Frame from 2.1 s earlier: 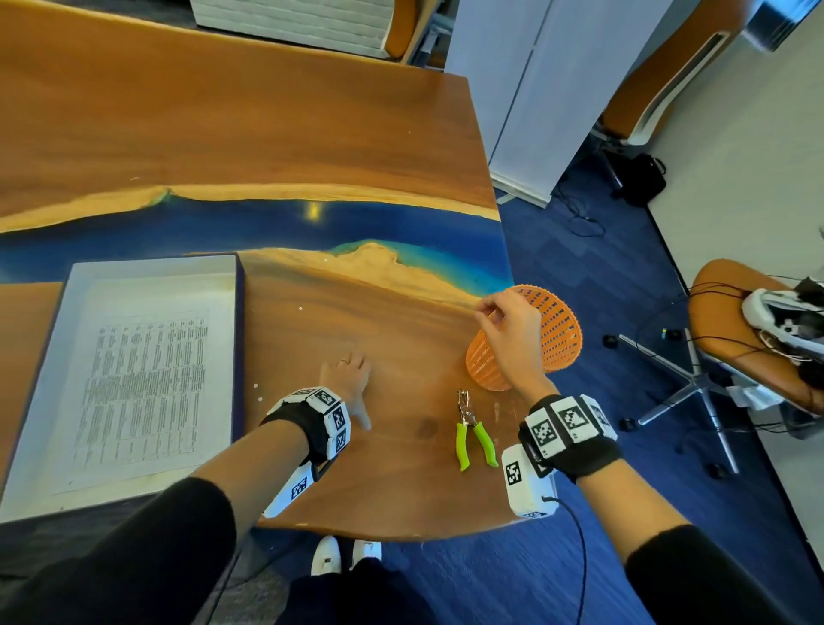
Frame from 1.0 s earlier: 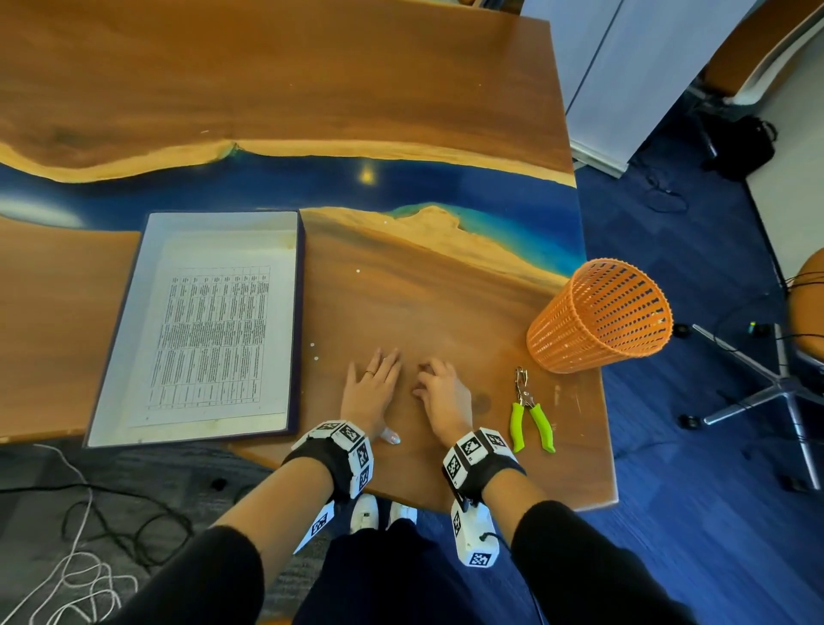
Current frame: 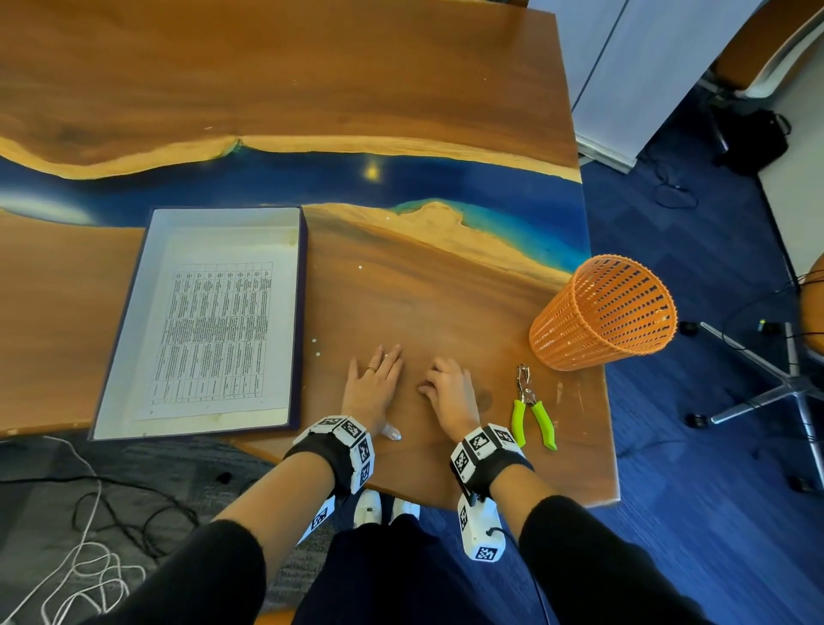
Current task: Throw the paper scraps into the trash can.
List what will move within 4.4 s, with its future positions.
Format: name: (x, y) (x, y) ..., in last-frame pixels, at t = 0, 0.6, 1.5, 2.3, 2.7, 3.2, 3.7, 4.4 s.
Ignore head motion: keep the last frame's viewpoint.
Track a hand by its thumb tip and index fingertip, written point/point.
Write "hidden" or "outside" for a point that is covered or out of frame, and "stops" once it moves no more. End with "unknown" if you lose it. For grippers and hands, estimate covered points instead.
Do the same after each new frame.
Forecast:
right hand: (422, 385)/(422, 385) (428, 379)/(425, 375) (425, 384)/(424, 385) (453, 396)/(434, 387) (432, 387)/(435, 394) (427, 390)/(429, 391) (419, 402)/(418, 404) (442, 405)/(426, 395)

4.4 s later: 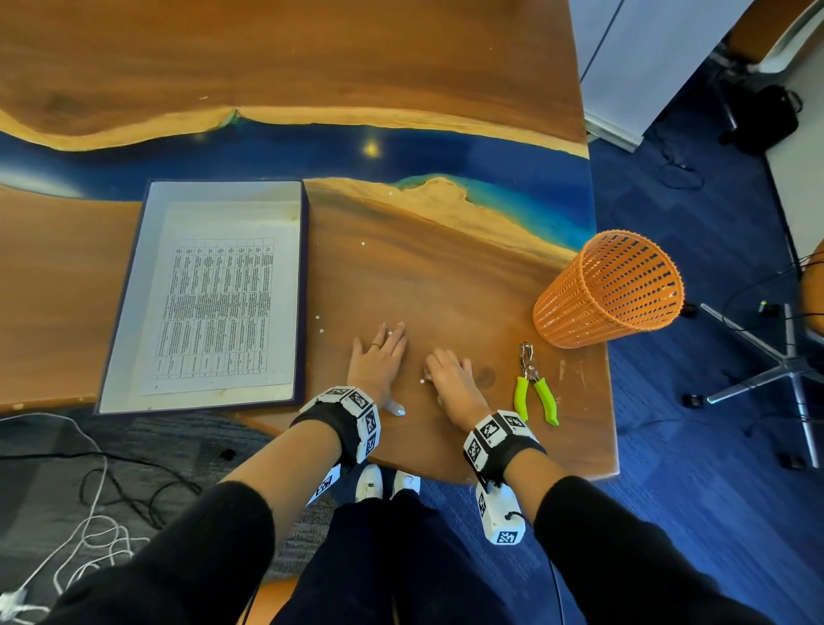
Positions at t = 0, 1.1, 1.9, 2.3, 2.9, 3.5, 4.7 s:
small white paper scrap: (422, 380) (423, 379) (501, 321) (619, 273) hidden hidden hidden
left hand: (400, 413)/(402, 332) (401, 413)/(403, 331) (430, 369)/(428, 334) (443, 364)/(439, 337) (419, 372)/(426, 323) (360, 420)/(358, 333) (353, 419)/(359, 330)
right hand: (445, 382)/(429, 372) (425, 376)/(423, 374) (505, 327)/(506, 326) (623, 283)/(615, 279) (603, 242)/(607, 258) (400, 369)/(396, 370) (395, 358)/(388, 350)

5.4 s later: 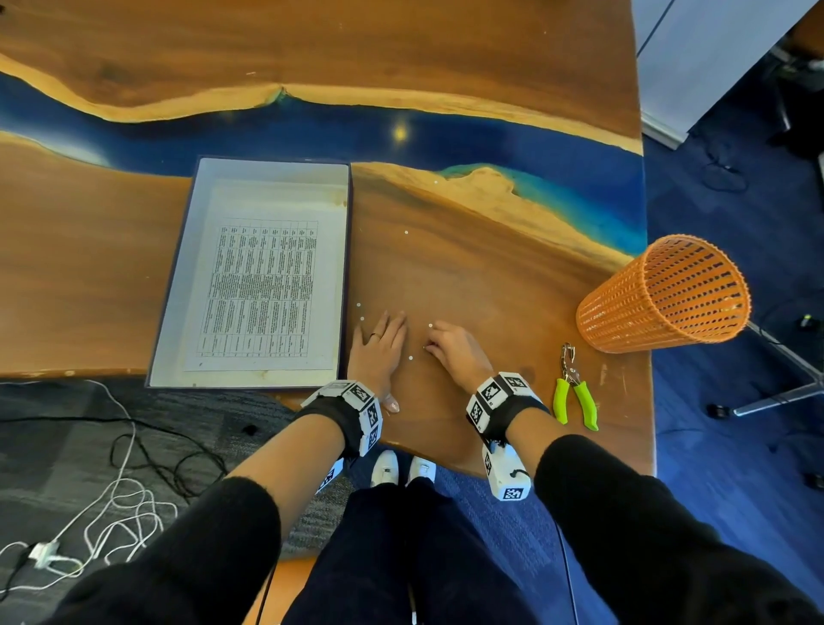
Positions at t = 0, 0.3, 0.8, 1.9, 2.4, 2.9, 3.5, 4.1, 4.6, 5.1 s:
small white paper scrap: (427, 345) (426, 345) (444, 347) (683, 296) (680, 286) hidden hidden hidden hidden hidden
small white paper scrap: (430, 325) (430, 325) (430, 325) (430, 325) (430, 325) (430, 325) (430, 325) (431, 324) (437, 319) (522, 270)
left hand: (392, 411)/(401, 318) (390, 411)/(400, 319) (396, 411)/(403, 317) (468, 391)/(476, 329) (471, 399)/(477, 328) (454, 392)/(450, 310) (401, 396)/(401, 310) (397, 397)/(402, 308) (397, 397)/(401, 307) (441, 370)/(448, 308)
right hand: (428, 346)/(431, 347) (430, 345)/(432, 344) (447, 347)/(445, 341) (675, 298)/(688, 295) (670, 290)/(674, 292) (553, 266)/(563, 269) (443, 329)/(440, 326) (432, 325)/(436, 328) (441, 320)/(438, 315) (533, 280)/(523, 275)

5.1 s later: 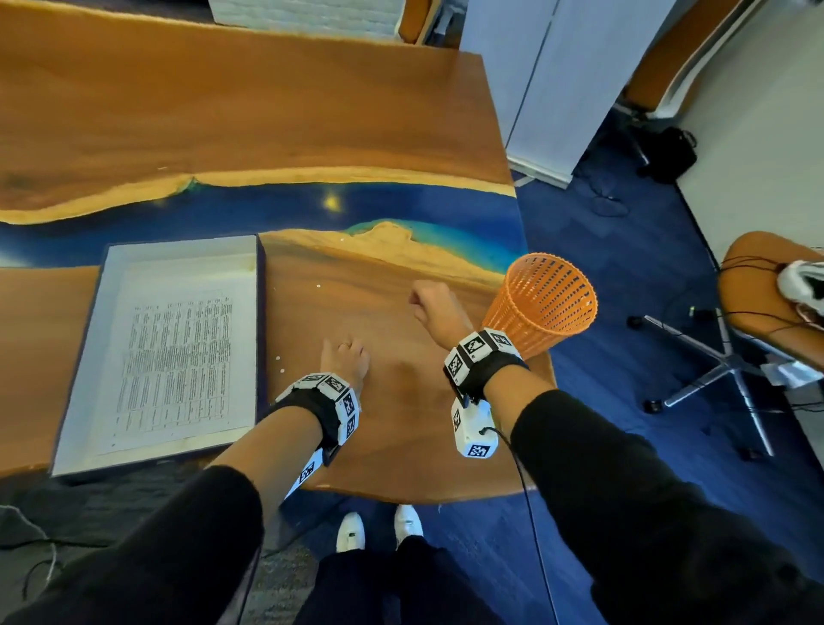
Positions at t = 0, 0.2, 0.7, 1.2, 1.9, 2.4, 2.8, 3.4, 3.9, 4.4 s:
small white paper scrap: (412, 302) (474, 266) (536, 277) hidden hidden hidden hidden hidden hidden hidden
small white paper scrap: (333, 399) (333, 399) (333, 399) (333, 399) (333, 399) (333, 398) (335, 397) (336, 397) (343, 392) (439, 286)
left hand: (361, 405)/(362, 348) (382, 398)/(388, 359) (384, 422)/(385, 386) (333, 411)/(342, 347) (319, 446)/(321, 362) (318, 446)/(322, 360) (318, 445)/(322, 359) (319, 446)/(322, 359) (319, 444)/(323, 358) (335, 409)/(339, 364)
right hand: (423, 308)/(415, 306) (483, 275)/(474, 274) (551, 279)/(533, 284) (435, 282)/(438, 286) (334, 404)/(334, 400) (338, 402)/(338, 407) (338, 396)/(336, 393) (337, 400)/(338, 401) (346, 392)/(347, 389) (445, 292)/(442, 291)

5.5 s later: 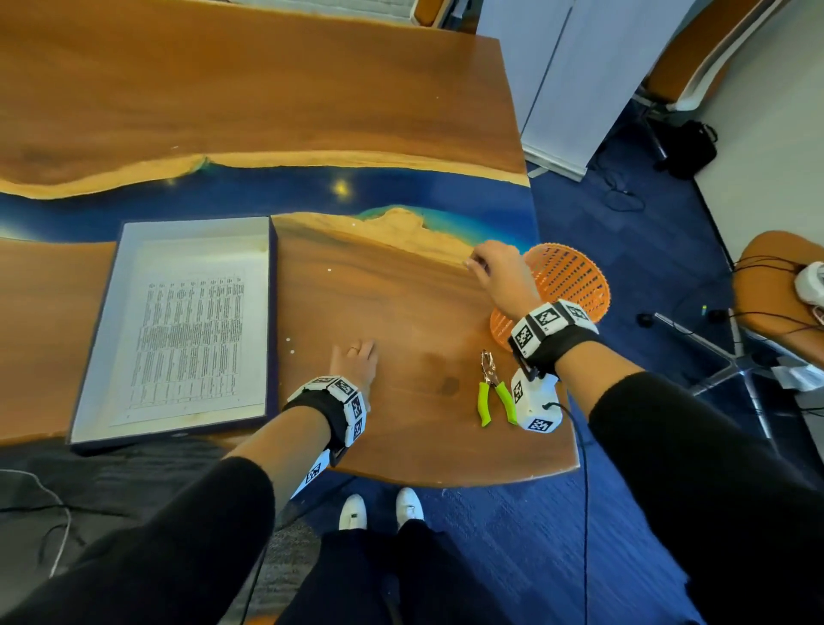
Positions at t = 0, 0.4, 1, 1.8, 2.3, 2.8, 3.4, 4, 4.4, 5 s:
small white paper scrap: (292, 350) (292, 350) (292, 350) (296, 350) (367, 305) (530, 248) (526, 251) hidden hidden hidden
left hand: (370, 404)/(374, 342) (347, 432)/(356, 365) (349, 419)/(349, 367) (347, 418)/(349, 375) (349, 414)/(373, 349) (359, 394)/(389, 347) (360, 411)/(385, 348) (338, 379)/(352, 313) (337, 354)/(339, 287) (332, 345)/(339, 287)
right hand: (469, 262)/(475, 271) (329, 342)/(330, 346) (295, 355)/(295, 355) (301, 342)/(299, 341) (370, 309)/(365, 315) (537, 253)/(530, 253) (529, 250)/(535, 259) (361, 278)/(357, 278) (335, 268)/(332, 268) (331, 264)/(334, 267)

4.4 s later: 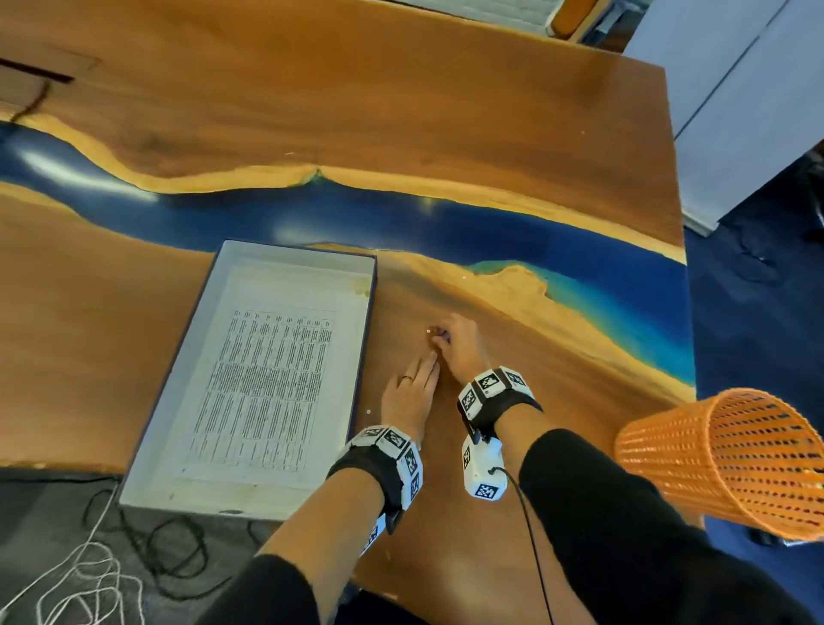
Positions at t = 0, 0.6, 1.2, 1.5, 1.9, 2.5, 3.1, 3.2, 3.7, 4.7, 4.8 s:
small white paper scrap: (429, 332) (431, 328) (438, 326) (477, 332) (599, 353) (775, 459) (784, 466) (781, 469) hidden hidden hidden
left hand: (419, 439)/(436, 357) (415, 426)/(436, 357) (416, 432)/(438, 358) (424, 457)/(446, 375) (480, 544)/(500, 448) (479, 542)/(503, 455) (478, 543)/(502, 456) (479, 544)/(502, 455) (468, 536)/(491, 451) (404, 511)/(415, 437) (404, 510)/(414, 439)
right hand: (437, 335)/(432, 331) (432, 326)/(433, 328) (442, 322)/(442, 318) (478, 332)/(469, 333) (601, 355)/(594, 352) (770, 463)/(785, 467) (775, 470)/(807, 471) (775, 471)/(800, 467) (683, 382)/(702, 419) (370, 415)/(376, 416) (370, 414)/(374, 414)

